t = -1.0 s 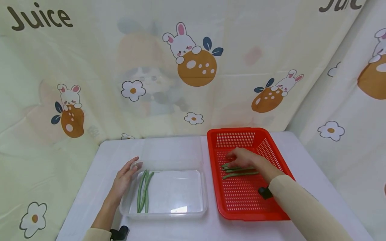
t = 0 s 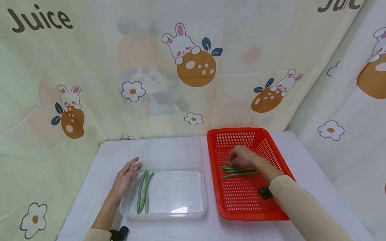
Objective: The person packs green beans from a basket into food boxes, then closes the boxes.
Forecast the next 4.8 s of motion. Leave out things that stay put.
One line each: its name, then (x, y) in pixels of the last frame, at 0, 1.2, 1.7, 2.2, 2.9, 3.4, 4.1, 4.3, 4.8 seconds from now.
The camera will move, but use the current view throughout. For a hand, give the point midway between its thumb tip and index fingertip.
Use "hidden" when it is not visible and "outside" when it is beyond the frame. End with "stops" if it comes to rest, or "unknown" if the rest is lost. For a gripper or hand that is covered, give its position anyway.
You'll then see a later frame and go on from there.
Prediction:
green bean: (230, 163) (228, 150) (221, 149) (210, 148) (187, 152) (175, 159) (163, 165) (159, 166) (154, 171)
right hand: (234, 162) (223, 139) (215, 136) (204, 135) (182, 142) (170, 148) (162, 155) (158, 151) (153, 154)

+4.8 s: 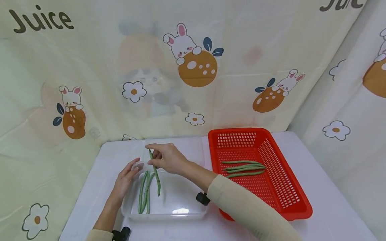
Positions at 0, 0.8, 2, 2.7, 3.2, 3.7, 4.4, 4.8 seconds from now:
green bean: (156, 172) (151, 182) (152, 194) (156, 193) stops
right hand: (155, 154) (156, 167) (154, 175) (151, 170) (157, 161) (174, 150) (195, 144) (206, 144)

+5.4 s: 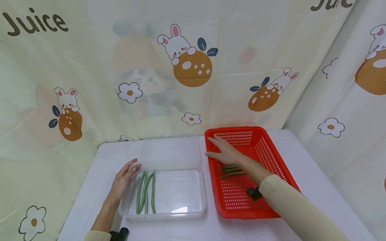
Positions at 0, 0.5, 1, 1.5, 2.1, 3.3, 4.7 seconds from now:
green bean: (240, 160) (240, 160) (240, 160) (240, 160) (225, 162) (228, 146) (212, 143)
right hand: (214, 145) (220, 147) (224, 150) (226, 157) (229, 161) (226, 135) (212, 124)

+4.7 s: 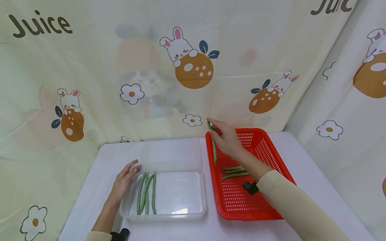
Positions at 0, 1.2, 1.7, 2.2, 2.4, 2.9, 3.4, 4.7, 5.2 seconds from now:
green bean: (213, 143) (178, 158) (170, 161) (165, 164) (162, 166) (155, 172) (154, 187) (160, 194) (160, 194)
right hand: (213, 125) (178, 139) (171, 143) (168, 147) (166, 148) (161, 154) (160, 170) (157, 165) (169, 152)

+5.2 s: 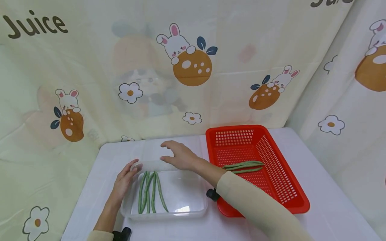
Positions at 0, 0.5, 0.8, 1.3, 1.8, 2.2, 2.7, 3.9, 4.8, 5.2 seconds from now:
green bean: (242, 163) (242, 163) (242, 163) (242, 163) (242, 163) (242, 163) (231, 165) (234, 155) (220, 148) (208, 149)
right hand: (169, 151) (184, 140) (197, 138) (209, 139) (215, 143) (219, 146) (227, 160) (228, 145) (216, 128) (203, 126)

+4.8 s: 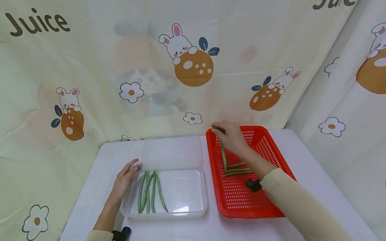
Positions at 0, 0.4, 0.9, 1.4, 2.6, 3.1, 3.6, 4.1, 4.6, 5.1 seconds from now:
green bean: (223, 149) (210, 148) (186, 154) (170, 157) (157, 168) (151, 176) (149, 186) (150, 191) (150, 191) (150, 194)
right hand: (217, 129) (204, 127) (184, 132) (171, 137) (160, 149) (155, 155) (154, 162) (156, 173) (156, 173) (153, 170)

